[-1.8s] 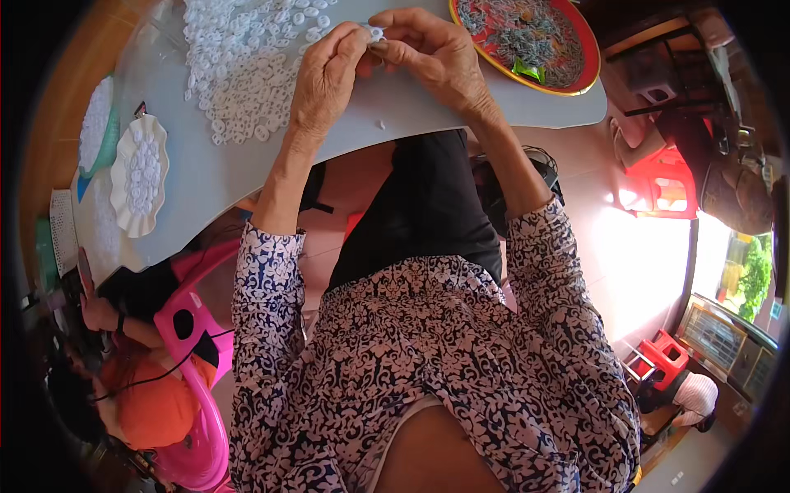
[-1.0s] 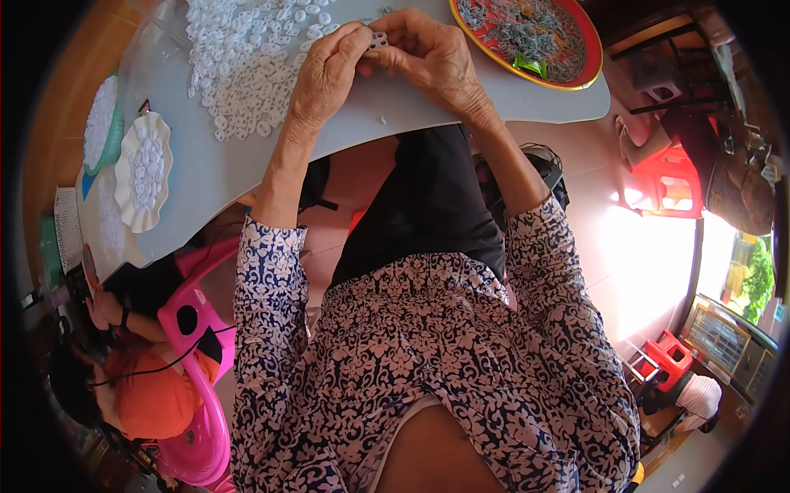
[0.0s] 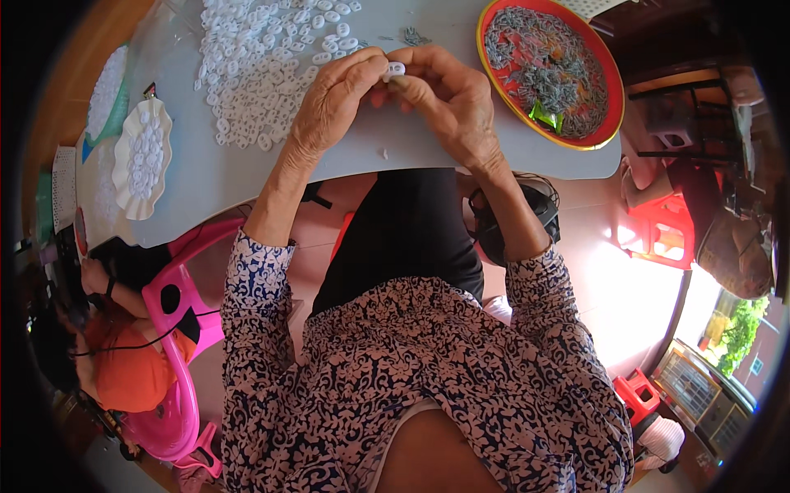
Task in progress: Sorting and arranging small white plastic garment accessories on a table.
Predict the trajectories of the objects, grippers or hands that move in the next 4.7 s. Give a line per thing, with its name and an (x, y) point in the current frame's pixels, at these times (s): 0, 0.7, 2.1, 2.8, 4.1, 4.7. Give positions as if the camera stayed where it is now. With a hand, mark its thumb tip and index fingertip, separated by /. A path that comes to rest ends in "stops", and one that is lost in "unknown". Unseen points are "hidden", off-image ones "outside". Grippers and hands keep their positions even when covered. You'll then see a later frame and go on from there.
flat white plastic fastener plate: hidden hidden (366, 49) (370, 57) (378, 80) (381, 87)
left hand: (379, 59)/(381, 85) (402, 70)/(401, 88) (359, 55)/(365, 67) (370, 67)/(377, 68) (366, 79)/(376, 84) (373, 87)/(378, 88)
right hand: (395, 75)/(390, 69) outside (377, 48)/(378, 43) (394, 52)/(387, 52) (397, 79)/(398, 76) (390, 75)/(386, 59)

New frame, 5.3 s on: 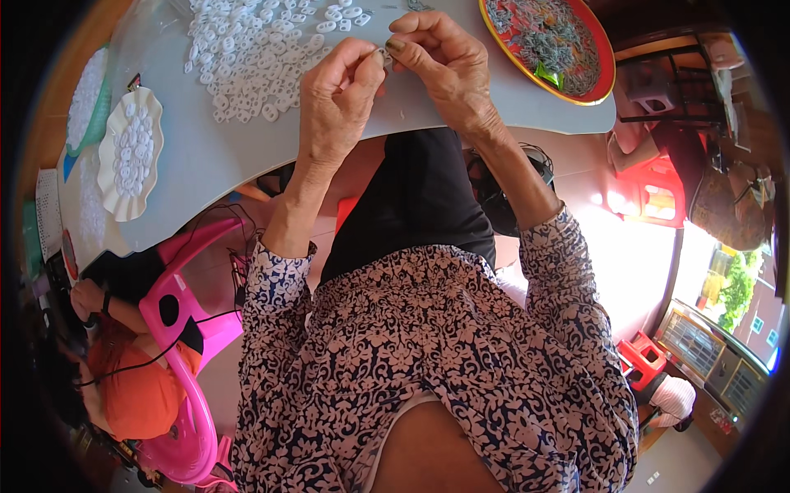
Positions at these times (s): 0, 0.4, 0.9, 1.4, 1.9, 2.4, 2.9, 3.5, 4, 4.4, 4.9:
flat white plastic fastener plate: (384, 57) (387, 61) (383, 58) (393, 62) (398, 50) (398, 51) (408, 43) (419, 38) (410, 42) (397, 47) (395, 49)
white oval plastic fastener cap: hidden hidden hidden hidden hidden hidden (370, 20) (398, 37) (388, 20) (393, 26) (396, 28)
left hand: (379, 54)/(379, 60) (382, 58)/(388, 69) (390, 66)/(384, 70) (390, 63)/(389, 70) (365, 47)/(364, 48) (349, 8)/outside (358, 12)/(369, 13) (388, 42)/(390, 26) (373, 18)/(387, 38) (380, 14)/(391, 38) (382, 23)/(373, 39)
right hand: (394, 49)/(391, 29) (394, 45)/(390, 52) (388, 44)/(392, 58) (398, 45)/(394, 56) (404, 41)/(393, 50) (402, 43)/(395, 46) (412, 36)/(400, 42) (431, 32)/(413, 29) (417, 37)/(405, 32) (406, 43)/(407, 23) (404, 45)/(407, 23)

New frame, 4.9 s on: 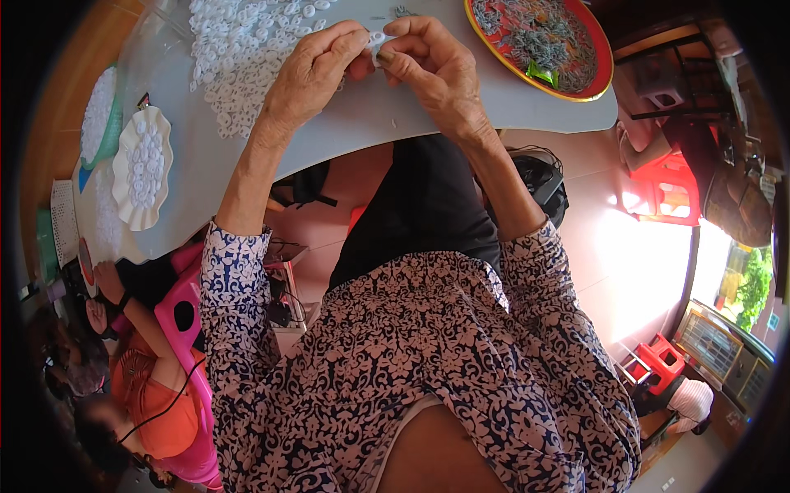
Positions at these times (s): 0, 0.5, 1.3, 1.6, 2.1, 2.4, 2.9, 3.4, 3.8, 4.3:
white oval plastic fastener cap: (377, 39) (382, 46) (378, 49) (380, 51) (380, 56) (382, 59) (378, 51) hidden hidden hidden
left hand: (362, 35)/(358, 52) (371, 41)/(370, 56) (362, 43)/(368, 59) (366, 47)/(373, 64) (366, 50)/(366, 67) (367, 53)/(366, 69) (368, 50)/(369, 62) (363, 53)/(360, 55) (380, 81)/(381, 80) (408, 96)/(394, 93)
right hand: (385, 55)/(387, 33) (383, 58)/(383, 38) (374, 70)/(377, 40) (373, 72)/(373, 45) (373, 73)/(381, 54) (374, 73)/(383, 58) (378, 61)/(377, 51) (403, 2)/outside outside (338, 33)/(327, 28)

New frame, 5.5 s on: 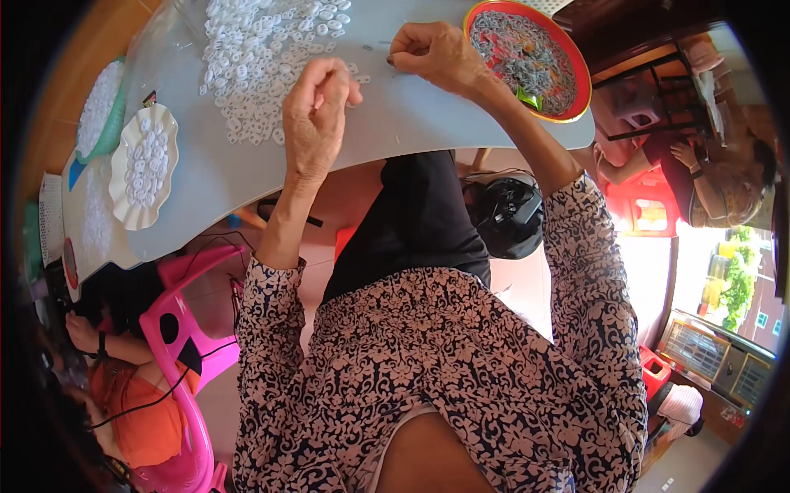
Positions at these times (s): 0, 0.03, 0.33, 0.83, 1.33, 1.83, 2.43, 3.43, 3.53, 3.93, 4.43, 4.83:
flat white plastic fastener plate: hidden hidden hidden hidden (361, 74) (381, 94) (376, 90) (375, 92) (377, 91) stops
left hand: (348, 73)/(353, 72) (343, 73)/(348, 72) (353, 86)/(355, 86) (356, 86)/(357, 86) (349, 68)/(356, 69) (381, 93)/(384, 93) (376, 93)/(379, 93) (375, 94)/(379, 96) (379, 94)/(380, 96) (378, 95)/(379, 97) (383, 95)/(382, 99) (385, 95)/(383, 102)
right hand: (397, 58)/(399, 56) (397, 57)/(399, 55) (341, 43)/(335, 40) (340, 38)/(349, 37) (366, 63)/(364, 71) (400, 80)/(397, 78) (391, 31)/(398, 34) (375, 34)/(374, 32) (371, 38)/(371, 36) (374, 44)/(378, 39) (371, 38)/(371, 40) (371, 27)/(375, 28)

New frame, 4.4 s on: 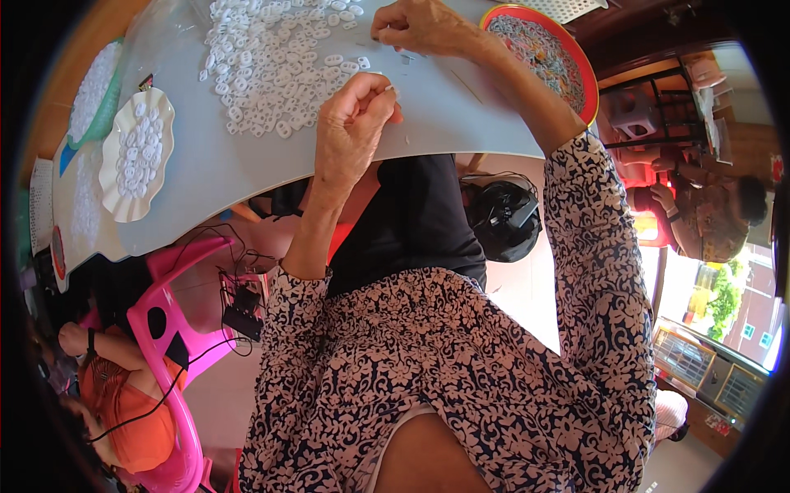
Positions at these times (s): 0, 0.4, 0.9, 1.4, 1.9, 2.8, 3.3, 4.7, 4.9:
left hand: (393, 94)/(392, 97) (395, 94)/(393, 100) (392, 95)/(391, 98) (394, 97)/(391, 101) (404, 104)/(406, 102) (391, 97)/(396, 95) (400, 92)/(405, 92) (403, 93)/(407, 106) (408, 98)/(409, 109)
right hand: (381, 34)/(380, 35) (380, 22)/(384, 23) (390, 31)/(392, 31) (368, 17)/(367, 16) (341, 9)/(349, 4) (417, 83)/(411, 85) (417, 81)/(413, 65) (416, 83)/(409, 84) (415, 86)/(409, 88)

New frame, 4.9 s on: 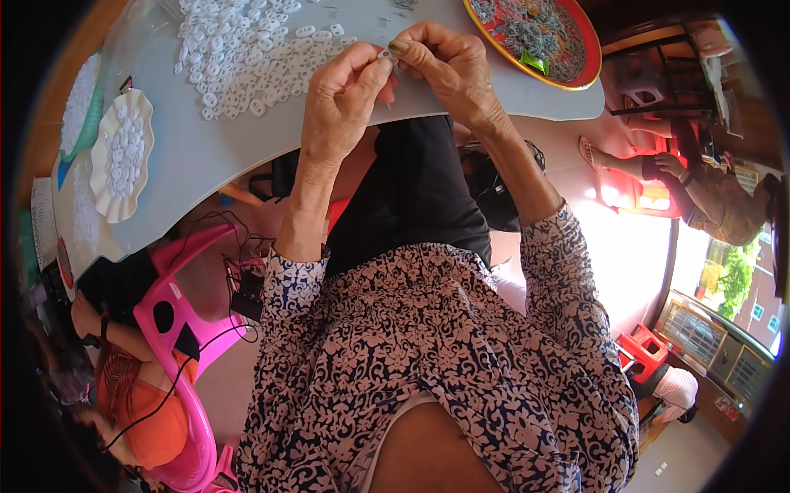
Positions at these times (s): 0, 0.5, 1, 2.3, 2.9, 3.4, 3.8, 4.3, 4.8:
flat white plastic fastener plate: (386, 58) (382, 54) (391, 52) (392, 46) stops
white oval plastic fastener cap: hidden hidden hidden hidden (375, 48) (382, 27) (381, 18) (385, 18) (392, 24)
left hand: (389, 59)/(392, 72) (382, 57)/(387, 66) (389, 54)/(394, 63) (309, 40)/(315, 29) (364, 50)/(366, 46) (374, 14)/(378, 8) (369, 11)/(379, 4) (373, 11)/(380, 6) (379, 11)/(381, 16)
right hand: (396, 46)/(391, 50) (391, 43)/(388, 49) (397, 40)/(395, 51) (394, 44)/(393, 46) (403, 38)/(391, 35) (400, 36)/(393, 27) (400, 37)/(399, 22) (398, 37)/(402, 19) (404, 37)/(402, 13)

